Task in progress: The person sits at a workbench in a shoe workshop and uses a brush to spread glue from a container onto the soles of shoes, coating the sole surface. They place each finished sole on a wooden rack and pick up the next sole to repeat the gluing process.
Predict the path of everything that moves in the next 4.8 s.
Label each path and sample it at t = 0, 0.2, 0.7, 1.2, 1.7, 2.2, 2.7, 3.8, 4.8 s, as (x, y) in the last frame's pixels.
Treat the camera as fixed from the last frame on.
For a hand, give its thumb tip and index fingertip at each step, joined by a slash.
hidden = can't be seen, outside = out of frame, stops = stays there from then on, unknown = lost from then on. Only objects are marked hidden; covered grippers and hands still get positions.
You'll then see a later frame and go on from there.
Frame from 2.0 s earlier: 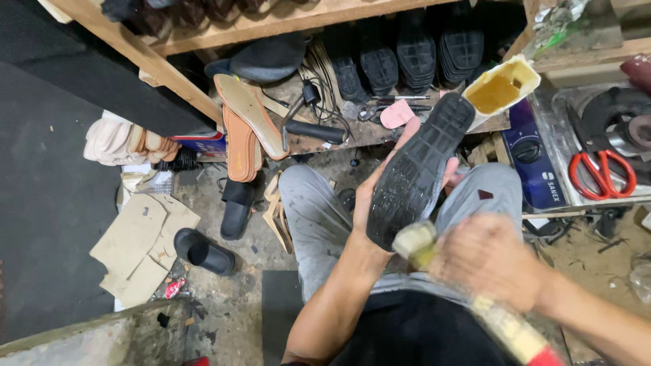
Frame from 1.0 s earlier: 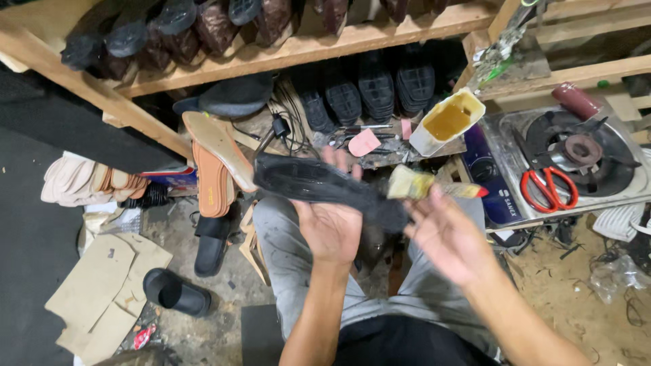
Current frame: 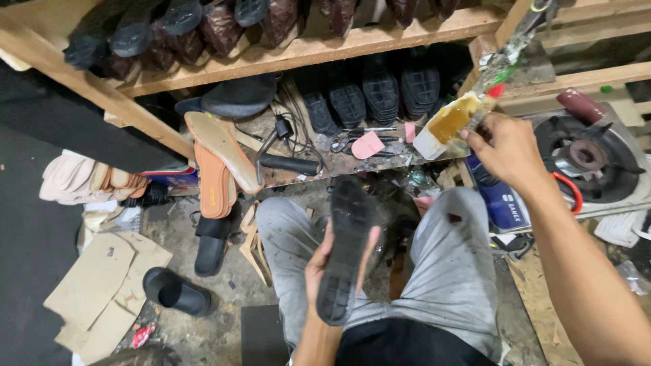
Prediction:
glue brush with red-tipped handle: (478, 112) (481, 158) (439, 249) (450, 250) (472, 321) (499, 227) (479, 108) (456, 219) (450, 320)
black rubber shoe sole: (344, 251) (373, 243) (380, 238) (380, 234) (375, 229) (379, 231) (354, 244) (391, 199) (396, 195)
left hand: (328, 238)/(335, 207) (357, 238)/(361, 190) (319, 226)/(375, 195) (308, 214)/(382, 192) (301, 214)/(378, 188) (300, 210)/(379, 198) (317, 233)/(344, 212) (328, 208)/(389, 170) (324, 193)/(396, 174)
right hand: (463, 135)/(482, 135) (448, 183)/(441, 169) (413, 248)/(400, 228) (433, 240)/(421, 222) (451, 285)/(425, 260) (475, 224)/(456, 209) (471, 121)/(474, 110) (433, 230)/(419, 209) (426, 298)/(405, 285)

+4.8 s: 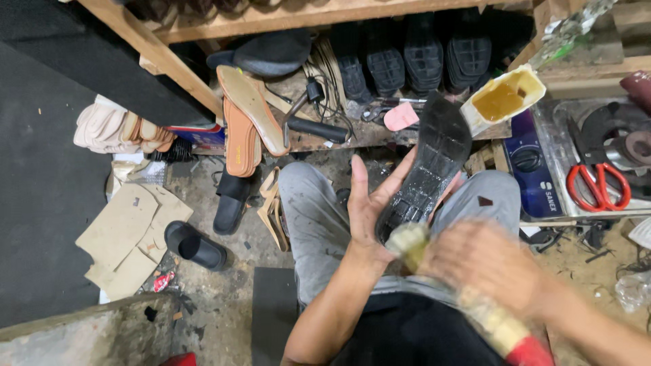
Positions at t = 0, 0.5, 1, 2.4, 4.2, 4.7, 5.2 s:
glue brush with red-tipped handle: (470, 300) (491, 242) (413, 339) (504, 263) hidden outside outside
black rubber shoe sole: (427, 170) (430, 181) (421, 182) (411, 182) outside outside outside
left hand: (352, 161)/(429, 149) (351, 152)/(437, 154) (343, 157)/(428, 146) (351, 167)/(407, 146) unknown
right hand: (447, 276)/(427, 261) (471, 242)/(461, 216) (418, 313)/(404, 289) (477, 227)/(471, 202) outside outside (639, 87)/outside

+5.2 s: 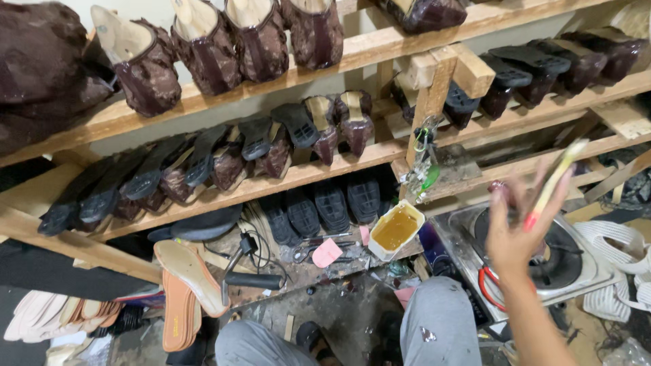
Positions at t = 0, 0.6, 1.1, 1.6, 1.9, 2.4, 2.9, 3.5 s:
glue brush with red-tipped handle: (552, 185) (482, 272) (464, 271) (462, 276) (463, 279) (459, 278) (463, 278) (467, 277)
left hand: (254, 360)/(234, 342) (324, 281)/(314, 261) (318, 223)/(297, 214) (350, 224)/(334, 201) (341, 224)/(332, 203) (342, 233)/(334, 199) (299, 215)/(296, 206) (289, 223)/(286, 215)
right hand: (496, 198)/(566, 181) (471, 273)/(467, 261) (451, 274)/(445, 265) (447, 279)/(441, 268) (449, 281)/(443, 271) (445, 280)/(441, 269) (448, 280)/(442, 270) (453, 279)/(448, 269)

